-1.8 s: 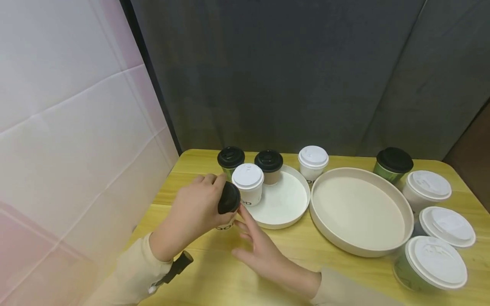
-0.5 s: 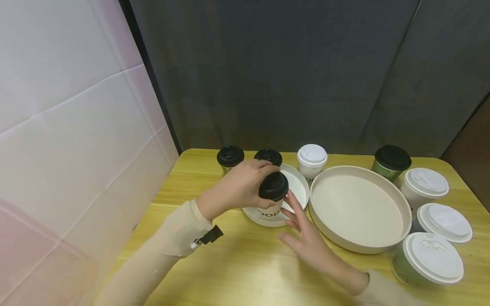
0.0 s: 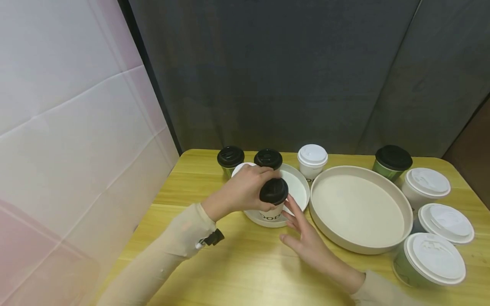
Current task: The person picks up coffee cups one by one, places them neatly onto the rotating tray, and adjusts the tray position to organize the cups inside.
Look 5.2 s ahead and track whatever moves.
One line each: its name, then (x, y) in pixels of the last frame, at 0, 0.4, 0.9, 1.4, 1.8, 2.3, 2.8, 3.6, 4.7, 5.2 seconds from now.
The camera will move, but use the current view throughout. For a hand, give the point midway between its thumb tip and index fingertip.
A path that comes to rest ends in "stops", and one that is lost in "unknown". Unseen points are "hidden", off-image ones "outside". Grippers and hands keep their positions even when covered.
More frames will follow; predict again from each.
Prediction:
white lettered cup with black lid: (273, 199) (273, 200) (273, 202) (272, 202) (272, 201) (268, 200) (268, 200) (268, 200) (252, 198) (250, 193)
left hand: (267, 191) (267, 194) (266, 197) (265, 197) (268, 192) (287, 218) (286, 243) (283, 247) (263, 241) (256, 237)
right hand: (273, 212) (273, 213) (273, 216) (273, 217) (280, 209) (292, 207) (294, 217) (291, 220) (283, 225) (278, 228)

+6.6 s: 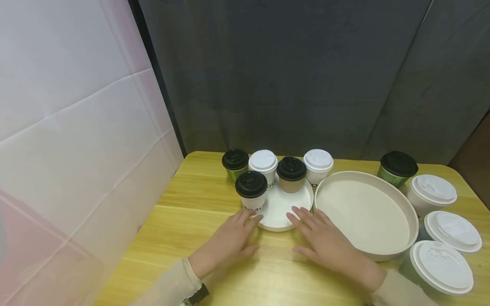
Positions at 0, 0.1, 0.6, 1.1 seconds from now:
left hand: (250, 229) (251, 225) (246, 185) (236, 156)
right hand: (280, 230) (281, 227) (269, 198) (245, 162)

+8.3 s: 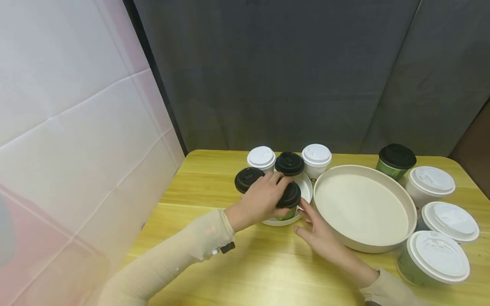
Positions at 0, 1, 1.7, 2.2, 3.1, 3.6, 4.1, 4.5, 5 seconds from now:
green cup with white lid: (432, 262) (432, 262) (432, 262) (432, 262) (432, 262) (427, 254) (426, 254) (427, 254) (423, 239)
left hand: (279, 194) (297, 201) (312, 236) (343, 242) (387, 262) (391, 265) (394, 264) (392, 267) (385, 254)
right hand: (285, 210) (306, 205) (321, 221) (349, 224) (414, 248) (415, 254) (416, 253) (417, 249) (407, 234)

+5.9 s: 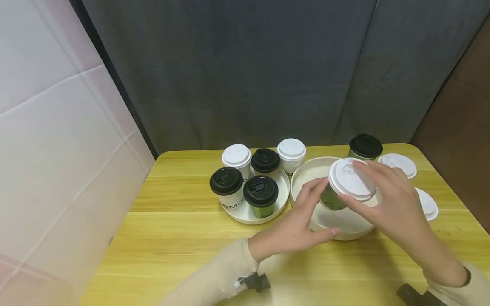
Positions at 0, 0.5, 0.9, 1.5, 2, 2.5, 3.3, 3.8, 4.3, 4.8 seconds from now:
green cup with white lid: (348, 184) (325, 179) (318, 184) (314, 190) (311, 190) (311, 190) (313, 191) (313, 191) (312, 189) (309, 184)
left hand: (322, 202) (306, 196) (300, 199) (296, 205) (294, 205) (290, 205) (311, 240) (315, 247) (314, 245) (308, 242)
right hand: (336, 183) (314, 176) (306, 179) (301, 186) (298, 186) (300, 185) (328, 211) (338, 234) stops

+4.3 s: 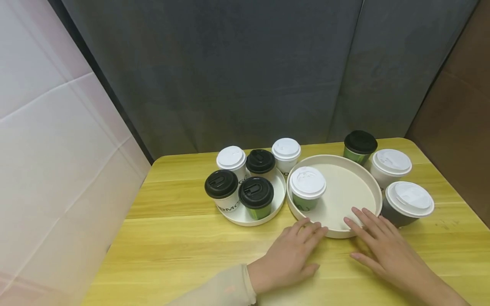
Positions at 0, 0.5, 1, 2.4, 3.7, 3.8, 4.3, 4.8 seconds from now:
green cup with white lid: (307, 189) (304, 184) (304, 179) (304, 174) stops
left hand: (311, 245) (305, 242) (298, 235) (288, 225) (306, 223) (312, 223) (344, 217) (366, 210)
right hand: (336, 236) (335, 236) (333, 235) (330, 235) (351, 217) (356, 215) (378, 202) (391, 195)

